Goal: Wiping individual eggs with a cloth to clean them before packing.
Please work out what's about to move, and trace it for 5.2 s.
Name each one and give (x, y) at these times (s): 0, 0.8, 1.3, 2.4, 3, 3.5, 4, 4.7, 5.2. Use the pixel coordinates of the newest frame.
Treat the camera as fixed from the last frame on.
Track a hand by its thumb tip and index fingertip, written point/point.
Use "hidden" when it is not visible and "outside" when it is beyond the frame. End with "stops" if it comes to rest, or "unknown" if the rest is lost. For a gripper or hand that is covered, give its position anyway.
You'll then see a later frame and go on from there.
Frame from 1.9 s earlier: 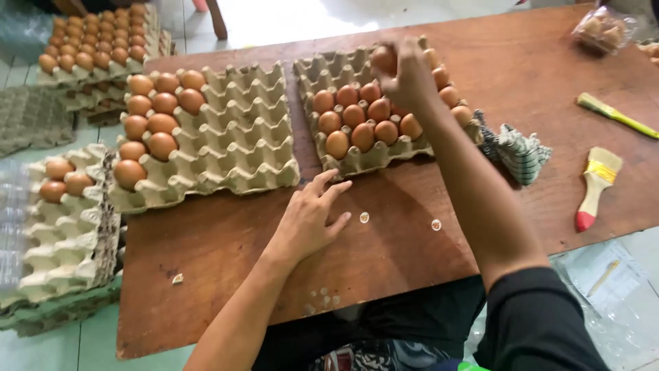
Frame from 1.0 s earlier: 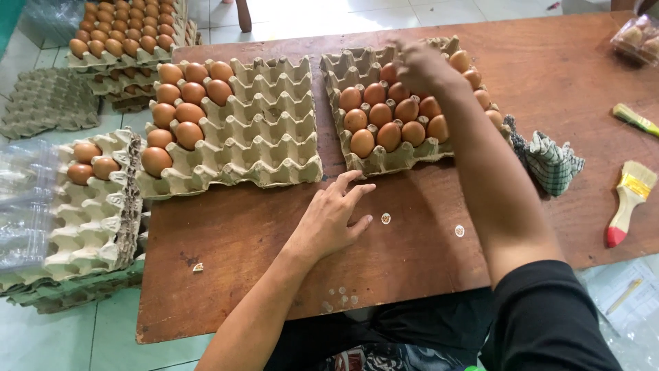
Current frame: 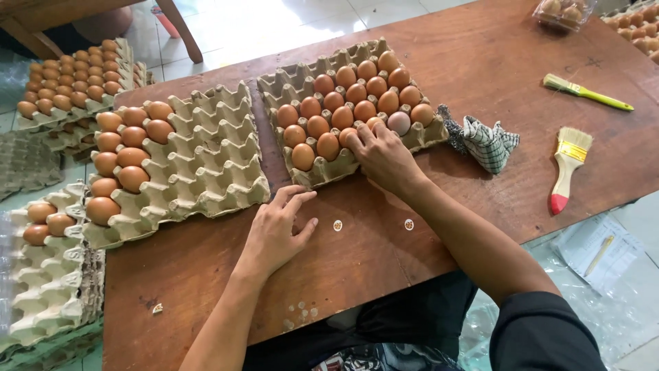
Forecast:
brown egg: (159, 130) (159, 130) (159, 130) (159, 130) (160, 132) (149, 122) (273, 172) (300, 203) (287, 195)
checked cloth: (490, 144) (490, 144) (490, 144) (490, 144) (490, 144) (490, 144) (490, 144) (490, 132) (512, 120)
left hand: (315, 224)/(316, 195) (313, 221)/(313, 201) (304, 212)/(303, 194) (180, 137)/(125, 107) (170, 150)/(153, 123) (156, 143)/(147, 110) (291, 187)/(280, 157) (318, 208)/(302, 187) (309, 200)/(288, 177)
right hand: (365, 155)/(354, 135) (366, 160)/(353, 156) (363, 153)/(351, 149) (352, 169)/(351, 147) (353, 169)/(349, 148) (353, 165)/(357, 151) (520, 104)/(496, 85) (481, 131)/(477, 110) (446, 136)/(434, 121)

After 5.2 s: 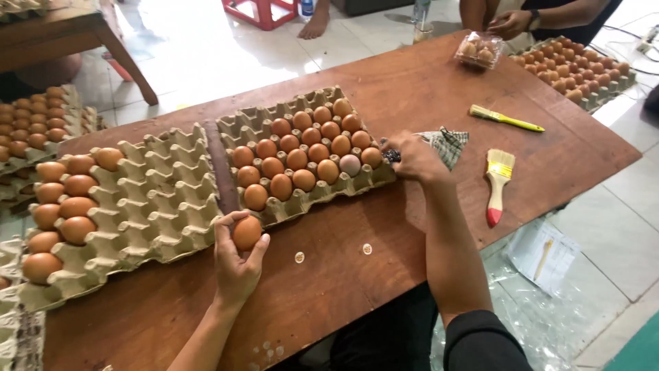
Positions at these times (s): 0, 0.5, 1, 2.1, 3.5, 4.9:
brown egg: (246, 233) (247, 233) (248, 233) (251, 234) (233, 229) (243, 231)
steel wool scourer: (392, 154) (392, 138) (326, 197) (323, 193) (262, 207) (224, 211)
left hand: (267, 236)/(245, 215) (266, 236)/(247, 215) (266, 237)/(247, 214) (269, 241)/(253, 218) (214, 230)/(228, 204) (199, 226)/(240, 212)
right hand: (394, 164)/(382, 151) (385, 150)/(382, 128) (337, 210)/(321, 185) (332, 202)/(320, 183) (273, 215)/(262, 193) (250, 216)/(235, 214)

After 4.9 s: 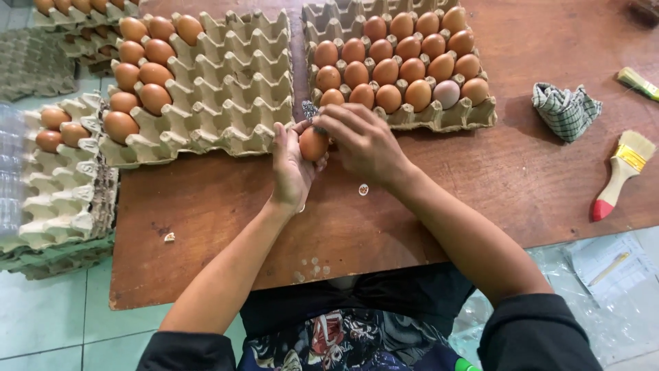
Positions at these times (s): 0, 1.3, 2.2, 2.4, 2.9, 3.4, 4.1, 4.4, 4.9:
brown egg: (313, 143) (298, 141) (303, 143) (298, 144) (300, 138) (304, 142) (303, 141) (308, 133) (309, 138)
steel wool scourer: (312, 113) (304, 122) (313, 114) (309, 122) (309, 119) (304, 116) (308, 123) (332, 100) (311, 109)
left hand: (273, 125)/(314, 123) (278, 125)/(303, 117) (288, 127)/(307, 128) (288, 126)/(307, 119) (289, 123)/(304, 111) (295, 122)/(306, 117) (298, 124)/(304, 116) (294, 124)/(309, 115) (297, 123)/(313, 117)
right hand: (332, 128)/(318, 121) (327, 153)/(308, 139) (331, 145)/(314, 129) (332, 143)/(311, 132) (323, 140)/(307, 127) (320, 141)/(307, 129) (322, 146)/(309, 135) (337, 119)/(331, 101) (327, 127)/(314, 115)

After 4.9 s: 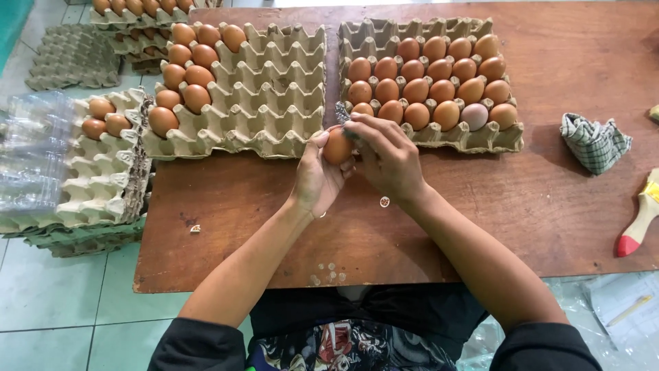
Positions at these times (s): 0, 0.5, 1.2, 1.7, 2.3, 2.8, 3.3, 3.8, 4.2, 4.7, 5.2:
steel wool scourer: (344, 117) (349, 118) (341, 117) (338, 129) (341, 118) (342, 119) (347, 117) (341, 117) (337, 129) (344, 136) (347, 147)
left hand: (327, 130)/(342, 126) (323, 130)/(344, 135) (321, 133)/(337, 130) (317, 126)/(336, 130) (324, 132)/(335, 125) (313, 127)/(331, 126) (314, 124)/(329, 120) (322, 128)/(337, 124) (318, 132)/(336, 134) (314, 134)/(329, 130) (308, 125)/(337, 122)
right hand: (358, 136)/(347, 124) (360, 142)/(347, 133) (357, 132)/(344, 122) (352, 153)/(338, 148) (356, 141)/(344, 128) (351, 152)/(334, 143) (351, 146)/(343, 133) (339, 160)/(344, 128) (348, 155)/(333, 151) (360, 166)/(343, 158) (366, 176)/(339, 166)

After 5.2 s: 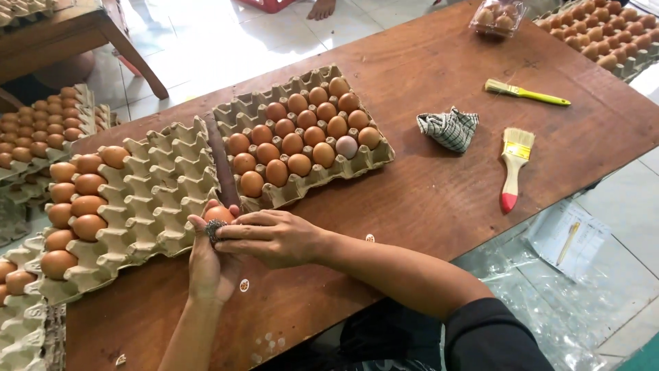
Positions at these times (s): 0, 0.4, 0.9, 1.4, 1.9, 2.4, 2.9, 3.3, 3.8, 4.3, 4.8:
brown egg: (218, 218) (226, 220) (231, 230) (231, 229) (229, 227) (224, 232) (225, 226) (216, 222) (238, 224) (227, 224) (218, 220)
steel wool scourer: (215, 230) (212, 235) (215, 216) (217, 215) (209, 211) (210, 216) (205, 201) (208, 221) (206, 209) (214, 204) (197, 243)
left hand: (190, 217)/(220, 202) (182, 219)/(223, 202) (200, 220)/(238, 213) (211, 219)/(230, 211) (211, 218)/(225, 210) (208, 218)/(221, 212) (207, 216)/(218, 204) (188, 219)/(209, 205) (219, 217)/(231, 204) (211, 214)/(222, 203) (197, 224)/(226, 216)
right hand: (242, 247)/(217, 248) (244, 252)/(223, 255) (242, 230)/(222, 229) (242, 225)/(224, 220) (235, 226)/(214, 224) (232, 235)/(209, 239) (228, 225)/(210, 220) (221, 240)/(210, 245) (229, 217)/(209, 215) (234, 226)/(220, 224) (230, 262)/(209, 257)

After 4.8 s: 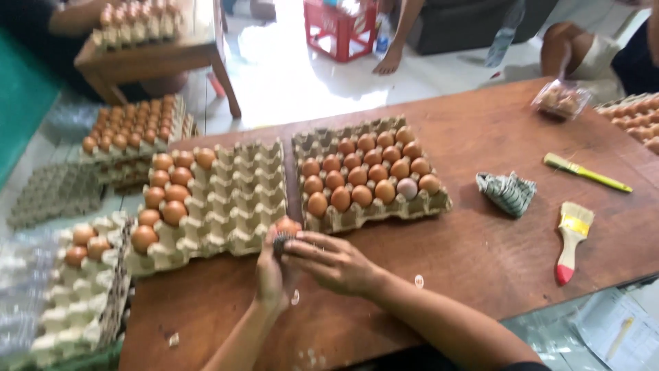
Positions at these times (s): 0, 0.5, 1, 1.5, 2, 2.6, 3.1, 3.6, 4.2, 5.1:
brown egg: (287, 230) (291, 235) (295, 241) (295, 243) (295, 245) (298, 247) (289, 242) (288, 235) (293, 244) (286, 242)
steel wool scourer: (281, 243) (283, 234) (292, 221) (277, 245) (286, 234) (293, 227) (295, 234) (282, 246) (294, 223) (292, 229)
left hand: (270, 229)/(294, 227) (277, 233)/(299, 225) (287, 228)/(297, 227) (282, 226)/(296, 227) (285, 230)/(296, 226) (287, 226)/(301, 223) (276, 230)/(296, 221) (266, 232)/(289, 223) stops
right hand: (305, 266)/(288, 258) (301, 260)/(284, 249) (308, 244)/(295, 229) (293, 262)/(281, 260) (300, 250)/(288, 249) (311, 246)/(296, 239) (313, 249)/(299, 249) (302, 267)/(287, 262) (311, 240)/(299, 235) (310, 253)/(293, 250)

